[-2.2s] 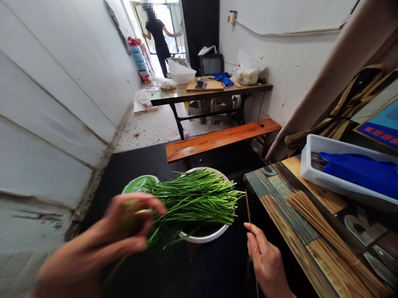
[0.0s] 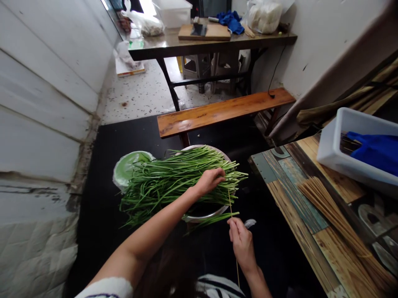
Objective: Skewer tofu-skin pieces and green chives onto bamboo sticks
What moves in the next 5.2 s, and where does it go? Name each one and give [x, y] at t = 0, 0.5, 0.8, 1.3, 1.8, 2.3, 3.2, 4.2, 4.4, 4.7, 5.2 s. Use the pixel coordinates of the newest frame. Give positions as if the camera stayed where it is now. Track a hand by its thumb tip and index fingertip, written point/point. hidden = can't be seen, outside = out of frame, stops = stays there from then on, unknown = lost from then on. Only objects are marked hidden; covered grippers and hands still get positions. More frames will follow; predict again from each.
bamboo skewer: [234, 237] [236, 232] [235, 231] [236, 232] [234, 228] [237, 230] [239, 230] [237, 228] stops
small bunch of green chives: [213, 220] [213, 216] [213, 215] [213, 215] [213, 211] [217, 214] [216, 213] [216, 207] stops
left hand: [225, 180]/[226, 179] [224, 184]/[223, 186] [224, 182]/[223, 185] [225, 183]/[223, 185] [227, 201]/[226, 201] [229, 183]/[229, 185] [228, 183]/[228, 186] [228, 181]/[227, 184] [227, 181]/[227, 184] [227, 181]/[227, 185] [229, 197]/[227, 201]
right hand: [232, 221]/[226, 223] [232, 217]/[226, 214] [232, 217]/[226, 214] [232, 216]/[225, 214] [230, 210]/[224, 212] [236, 213]/[229, 214] [234, 213]/[228, 214] stops

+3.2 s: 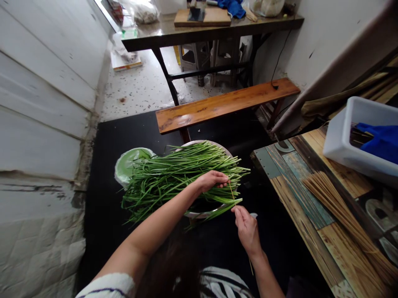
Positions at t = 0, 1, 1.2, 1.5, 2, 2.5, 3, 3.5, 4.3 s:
bamboo skewer: [241, 227] [240, 224] [241, 224] [241, 223] [239, 222] [240, 223] [241, 221] [240, 221] [232, 233]
small bunch of green chives: [218, 209] [218, 204] [218, 203] [218, 203] [218, 204] [219, 203] [218, 203] [218, 201] [215, 210]
left hand: [230, 179]/[229, 183] [230, 178]/[229, 180] [229, 177]/[229, 181] [229, 178]/[229, 181] [231, 194]/[229, 197] [227, 175]/[227, 176] [229, 178]/[227, 180] [231, 191]/[229, 192] [221, 200]/[225, 201]
right hand: [236, 210]/[230, 211] [236, 209]/[230, 210] [236, 208]/[231, 210] [236, 208]/[230, 210] [235, 207]/[230, 209] [236, 209]/[230, 210] [235, 207]/[230, 210] [235, 207]/[229, 210] [231, 223]/[225, 224]

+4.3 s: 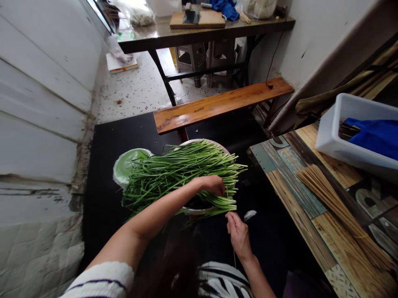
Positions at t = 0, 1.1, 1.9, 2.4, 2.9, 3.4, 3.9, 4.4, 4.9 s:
bamboo skewer: [231, 226] [237, 220] [237, 221] [236, 220] [237, 218] stops
small bunch of green chives: [214, 205] [215, 200] [215, 200] [215, 199] [216, 198] stops
left hand: [219, 196]/[223, 196] [228, 180]/[225, 181] [228, 178]/[225, 180] [228, 186]/[225, 184] [229, 186]/[226, 187] [227, 168]/[224, 171] [230, 173]/[228, 173] [230, 177]/[229, 177] [230, 184]/[229, 185]
right hand: [230, 217]/[224, 218] [233, 208]/[227, 209] [233, 207]/[227, 209] [233, 207]/[227, 209] [233, 205]/[228, 207] [234, 206]/[228, 207] stops

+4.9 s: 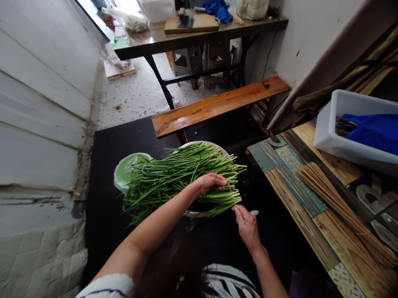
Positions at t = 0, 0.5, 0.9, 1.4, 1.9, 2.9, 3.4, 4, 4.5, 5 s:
bamboo skewer: [241, 219] [242, 219] [242, 217] [240, 215] [240, 216] [241, 214] [239, 204] [238, 200] [238, 200] [236, 192]
small bunch of green chives: [218, 198] [220, 197] [219, 197] [218, 196] [218, 195] [219, 192] [217, 187] [216, 185] [216, 185] [212, 184]
left hand: [230, 185]/[229, 186] [221, 169]/[223, 167] [228, 176]/[226, 177] [229, 175]/[228, 178] [229, 179]/[228, 183] [225, 168]/[225, 169] [226, 166]/[226, 170] [225, 165]/[225, 168] [225, 166]/[225, 170] [223, 170]/[225, 170]
right hand: [237, 208]/[230, 208] [237, 206]/[232, 208] [237, 207]/[232, 209] [237, 204]/[231, 206] [236, 205]/[231, 207] [237, 203]/[231, 206] [234, 194]/[229, 197] [234, 192]/[229, 194] [234, 191]/[229, 193] [231, 181]/[227, 185]

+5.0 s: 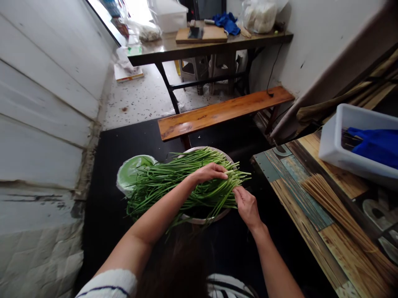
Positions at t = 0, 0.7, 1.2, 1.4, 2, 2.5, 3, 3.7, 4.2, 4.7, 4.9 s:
bamboo skewer: [241, 200] [336, 222] hidden [313, 277] [239, 245] [241, 245] [242, 242] [238, 224] [236, 222] stops
small bunch of green chives: [216, 191] [230, 178] hidden [205, 229] [208, 229] [212, 231] [213, 230] [212, 218] stops
left hand: [229, 177]/[230, 178] [213, 231]/[255, 164] unknown
right hand: [236, 189]/[231, 192] [324, 217]/[290, 207] unknown

